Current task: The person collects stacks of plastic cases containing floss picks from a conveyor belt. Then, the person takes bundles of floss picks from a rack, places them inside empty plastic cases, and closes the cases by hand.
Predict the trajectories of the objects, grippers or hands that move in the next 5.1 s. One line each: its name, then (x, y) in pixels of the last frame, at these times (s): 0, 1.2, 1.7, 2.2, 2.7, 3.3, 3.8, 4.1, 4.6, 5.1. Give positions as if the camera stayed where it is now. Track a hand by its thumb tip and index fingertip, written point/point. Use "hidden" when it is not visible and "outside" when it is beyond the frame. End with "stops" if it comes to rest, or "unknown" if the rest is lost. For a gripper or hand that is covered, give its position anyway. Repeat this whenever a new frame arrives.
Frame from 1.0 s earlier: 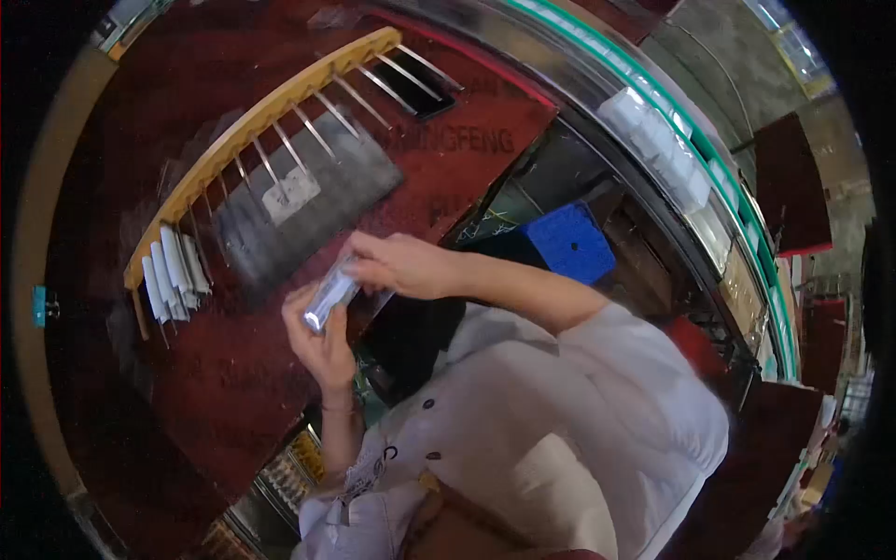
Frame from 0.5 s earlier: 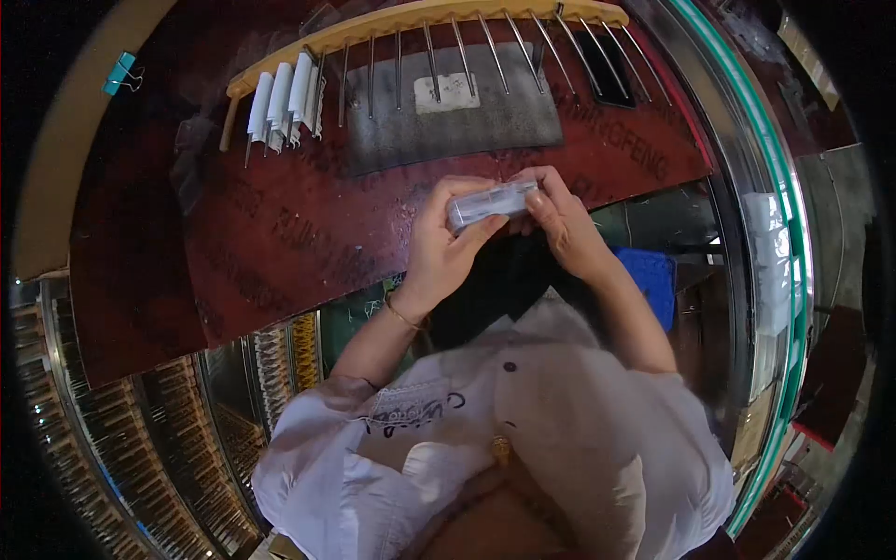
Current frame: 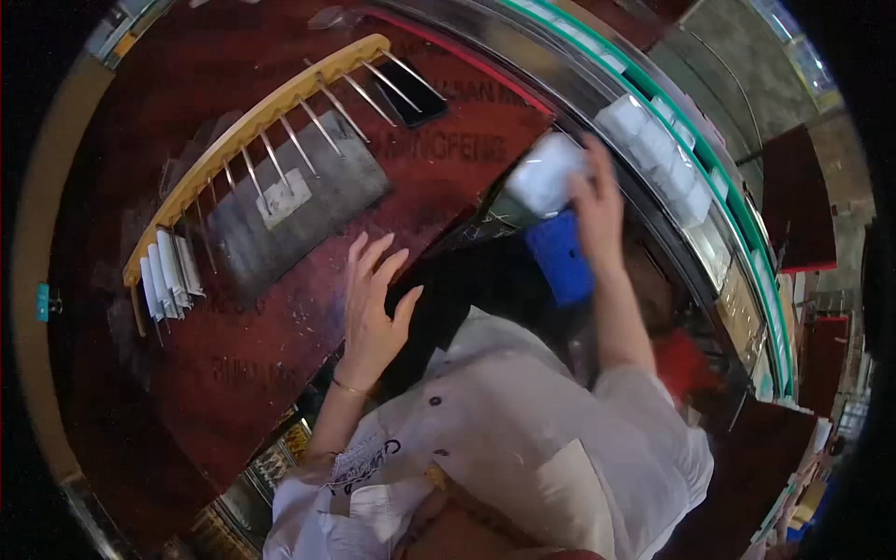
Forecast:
clear hinged plastic case: hidden (153, 283) (202, 375) (207, 378) (215, 365) (215, 373) (220, 376) (219, 375) (238, 369) (239, 374)
large bundle of white floss picks: (171, 269) (164, 277) (186, 333) (220, 384) (226, 375) (225, 381) hidden hidden hidden hidden
small bundle of white floss picks: hidden hidden (145, 280) (145, 280) (145, 280) (154, 285) (219, 393) (219, 394) hidden hidden
left hand: (407, 289)/(398, 255) (140, 294)/(135, 293) (192, 389)/(189, 372) (202, 390)/(197, 370) (209, 383)/(204, 365) (207, 393)/(204, 373) (208, 393)/(205, 370) (209, 391)/(204, 371) (253, 374)/(221, 370) (251, 376)/(226, 365)
right hand: (569, 176)/(578, 145) (179, 305)/(174, 259) (197, 349)/(183, 310) (227, 385)/(193, 356) (213, 354)/(204, 343) (166, 287)/(165, 263) (258, 385)/(217, 384) (263, 384)/(207, 351) (229, 363)/(234, 342) (235, 370)/(226, 344)

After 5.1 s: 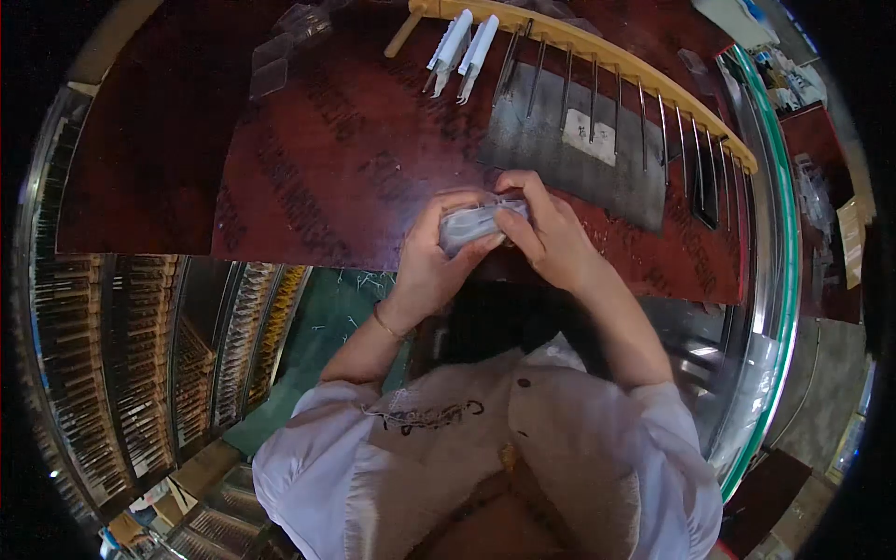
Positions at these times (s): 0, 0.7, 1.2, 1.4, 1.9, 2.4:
clear hinged plastic case: (482, 224) (502, 237) (517, 239) (514, 245) (539, 262) (688, 328)
left hand: (492, 240)/(471, 200) (513, 256)/(498, 213) (523, 265)/(507, 220) (521, 260)/(509, 228) (525, 241)/(532, 238) (680, 355)/(704, 332)
right hand: (493, 220)/(503, 187) (518, 224)/(512, 193) (536, 232)/(537, 202) (523, 255)/(535, 217) (552, 263)/(554, 238) (700, 325)/(707, 305)

